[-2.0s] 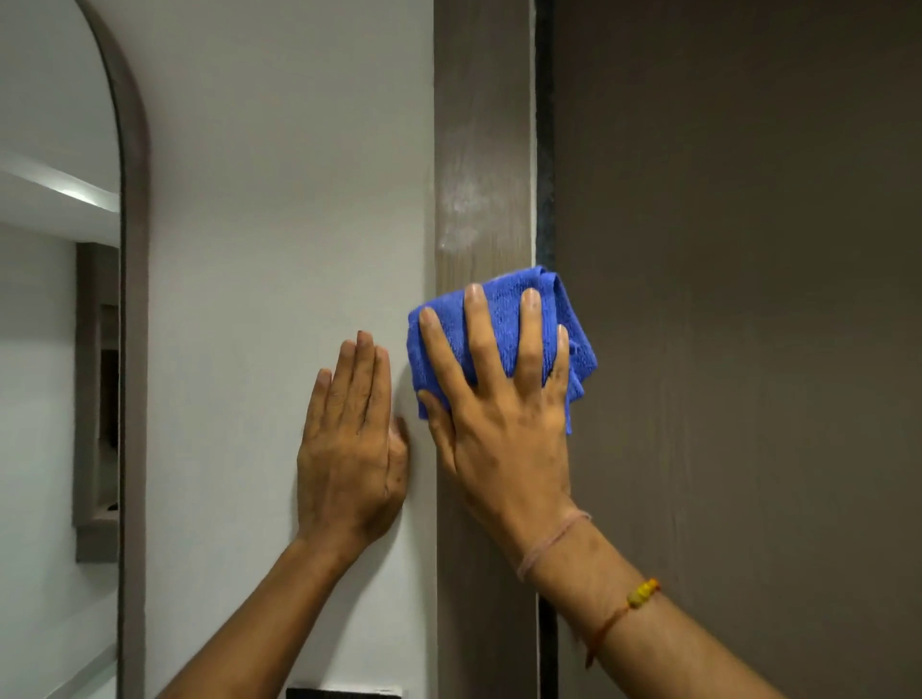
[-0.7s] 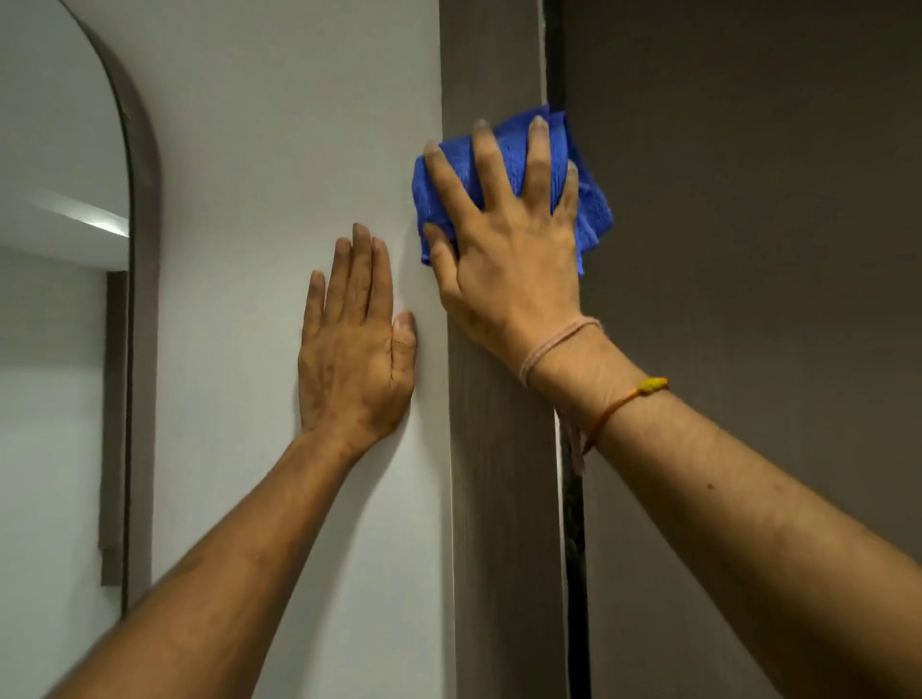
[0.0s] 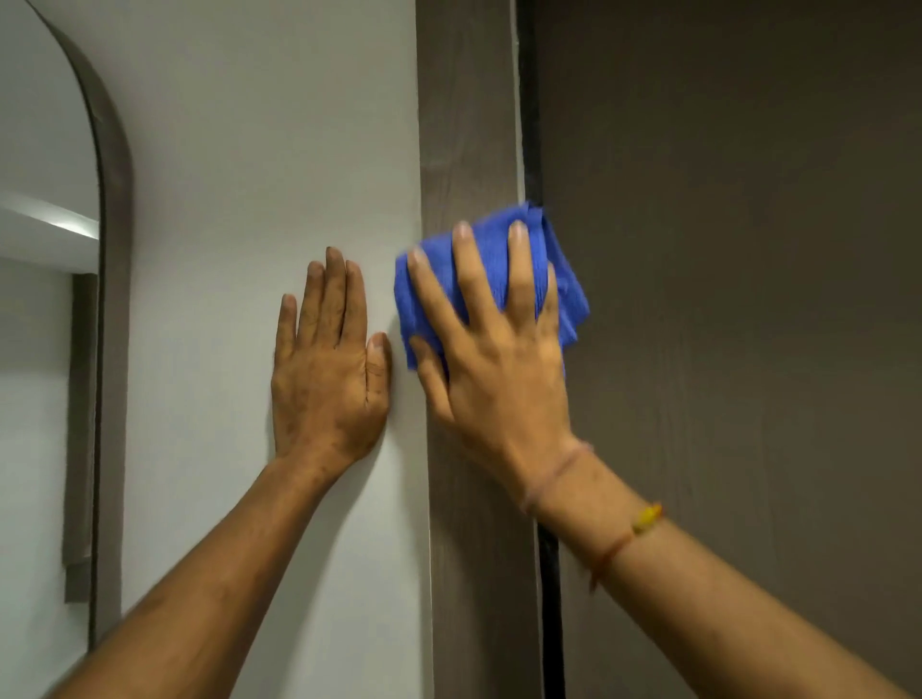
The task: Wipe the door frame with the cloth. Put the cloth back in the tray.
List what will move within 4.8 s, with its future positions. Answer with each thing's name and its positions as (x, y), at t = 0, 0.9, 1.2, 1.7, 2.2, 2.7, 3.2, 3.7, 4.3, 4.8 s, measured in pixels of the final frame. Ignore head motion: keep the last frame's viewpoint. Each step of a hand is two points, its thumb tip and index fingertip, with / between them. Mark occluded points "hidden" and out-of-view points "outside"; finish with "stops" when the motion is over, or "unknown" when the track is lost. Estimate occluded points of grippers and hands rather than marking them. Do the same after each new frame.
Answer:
folded blue cloth: (488, 285) (478, 224) (485, 361) (480, 231) (482, 294) (478, 243) (489, 385) outside hidden hidden
left hand: (376, 333)/(347, 263) (374, 341)/(347, 270) (375, 343)/(348, 272) (375, 342)/(348, 273) (376, 341)/(350, 273) (374, 353)/(349, 281) (370, 369)/(351, 312) outside/(845, 698) unknown
right hand: (418, 336)/(431, 252) (405, 264)/(418, 184) (411, 411)/(423, 327) (398, 274)/(415, 190) (401, 338)/(420, 258) (399, 279)/(415, 199) (442, 443)/(443, 367) outside unknown

